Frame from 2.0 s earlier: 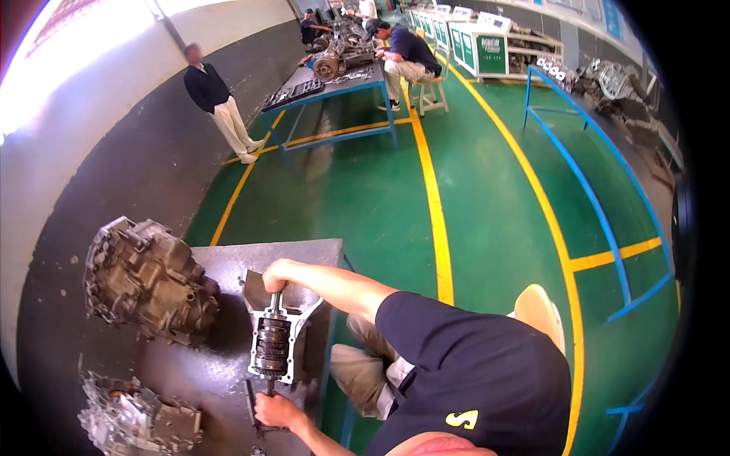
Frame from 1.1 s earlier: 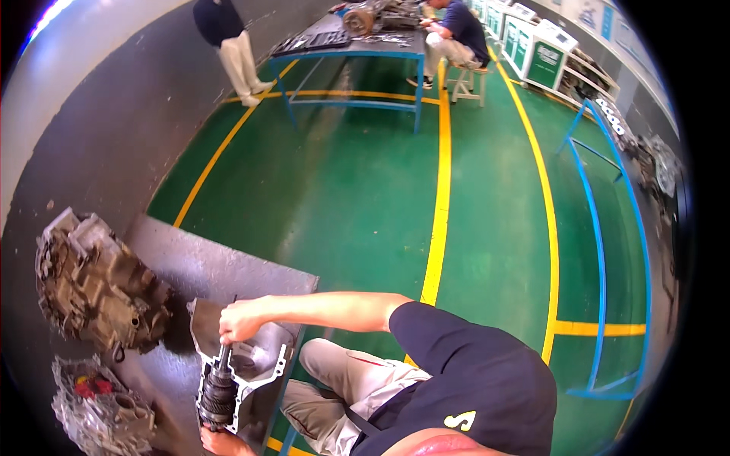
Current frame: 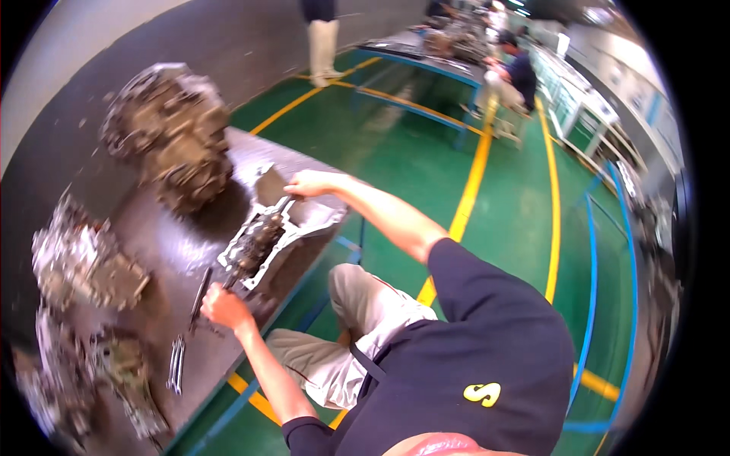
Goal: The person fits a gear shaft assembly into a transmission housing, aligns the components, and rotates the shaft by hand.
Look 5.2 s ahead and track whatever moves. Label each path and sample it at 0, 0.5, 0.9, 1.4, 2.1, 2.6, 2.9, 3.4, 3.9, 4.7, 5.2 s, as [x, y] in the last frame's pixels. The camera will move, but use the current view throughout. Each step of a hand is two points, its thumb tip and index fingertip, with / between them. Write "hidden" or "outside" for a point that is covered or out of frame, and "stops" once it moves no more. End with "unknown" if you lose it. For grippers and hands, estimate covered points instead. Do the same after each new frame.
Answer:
steel gear shaft assembly: [259, 243] [257, 235] [246, 245] [245, 247] [239, 253] [243, 248] stops
left hand: [219, 290]/[220, 289] [221, 278]/[223, 277] [212, 289]/[211, 290] [215, 291]/[210, 293] [216, 295]/[207, 300] [213, 289]/[207, 290] [213, 295]/[210, 298] [213, 299]/[211, 300] [216, 295]/[208, 294] stops
right hand: [284, 191]/[299, 199] [293, 187]/[284, 186] [277, 191]/[287, 191] [278, 192]/[291, 194] [274, 195]/[283, 197] [273, 195]/[285, 197] [269, 199]/[284, 198] [278, 222]/[276, 204] [282, 229]/[277, 200] [286, 226]/[280, 202] [286, 224]/[280, 207]

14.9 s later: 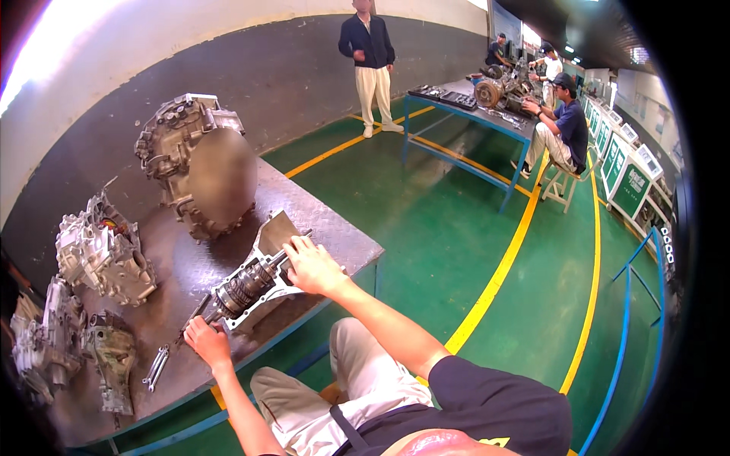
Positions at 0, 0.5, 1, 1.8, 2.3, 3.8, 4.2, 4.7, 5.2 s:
left hand: [212, 326]/[203, 321] [220, 331]/[198, 316] [224, 336]/[198, 319] [217, 331]/[200, 317] [219, 338]/[197, 320] [202, 310]/[192, 305] [204, 311]/[206, 316] [210, 317]/[209, 321] [221, 329]/[201, 316]
right hand: [292, 272]/[289, 246] [292, 267]/[289, 245] [292, 268]/[291, 247] [291, 267]/[288, 246] [291, 272]/[287, 245] [297, 261]/[291, 234] [298, 262]/[294, 239] [299, 263]/[292, 237] [296, 256]/[295, 238]

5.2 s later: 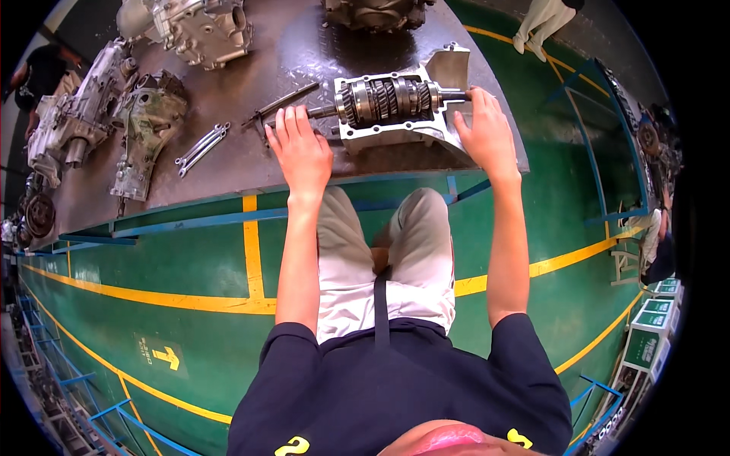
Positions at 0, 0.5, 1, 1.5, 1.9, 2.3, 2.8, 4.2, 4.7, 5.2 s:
steel gear shaft assembly: [384, 100] [379, 108] [386, 104] [386, 97] [388, 107] [388, 108] [394, 106] [388, 107] [391, 97] [399, 109]
left hand: [315, 134]/[301, 109] [314, 148]/[297, 116] [315, 140]/[297, 108] [318, 136]/[298, 106] [320, 150]/[302, 114] [326, 147]/[305, 113] [323, 149]/[308, 108] [323, 150]/[306, 119] [323, 142]/[302, 109] [327, 152]/[313, 118]
right hand: [460, 113]/[470, 93] [448, 124]/[458, 101] [452, 119]/[463, 96] [461, 110]/[468, 99] [460, 122]/[468, 96] [462, 120]/[472, 96] [463, 119]/[474, 100] [460, 120]/[471, 98] [468, 124]/[475, 95] [477, 124]/[484, 98]

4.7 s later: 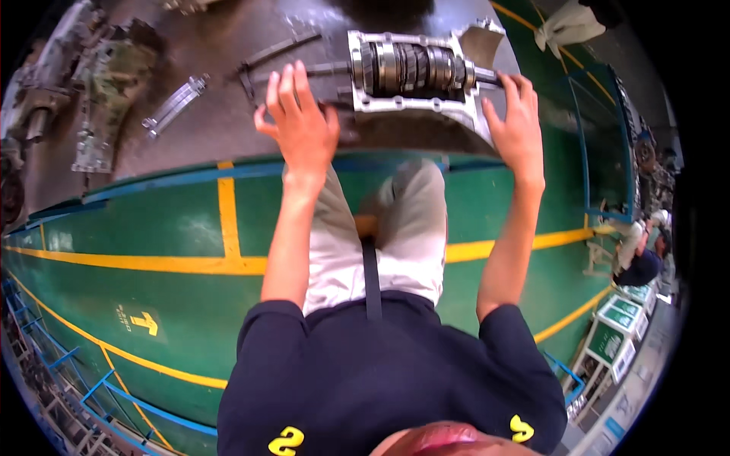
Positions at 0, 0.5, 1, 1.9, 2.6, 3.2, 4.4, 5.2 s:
steel gear shaft assembly: [409, 68] [418, 83] [420, 96] [409, 102] [408, 97] [404, 85] [395, 68] [400, 71]
left hand: [322, 107]/[302, 69] [326, 121]/[315, 81] [318, 111]/[313, 86] [307, 87]/[289, 102] [307, 71]/[300, 90] [324, 72]/[312, 73] [364, 93]/[367, 41] [373, 94]/[370, 42]
right hand: [488, 112]/[500, 84] [497, 115]/[510, 89] [517, 111]/[512, 99] [523, 103]/[515, 103] [513, 101]/[508, 99] [500, 93]/[502, 86] [431, 88]/[426, 47] [431, 93]/[426, 48]

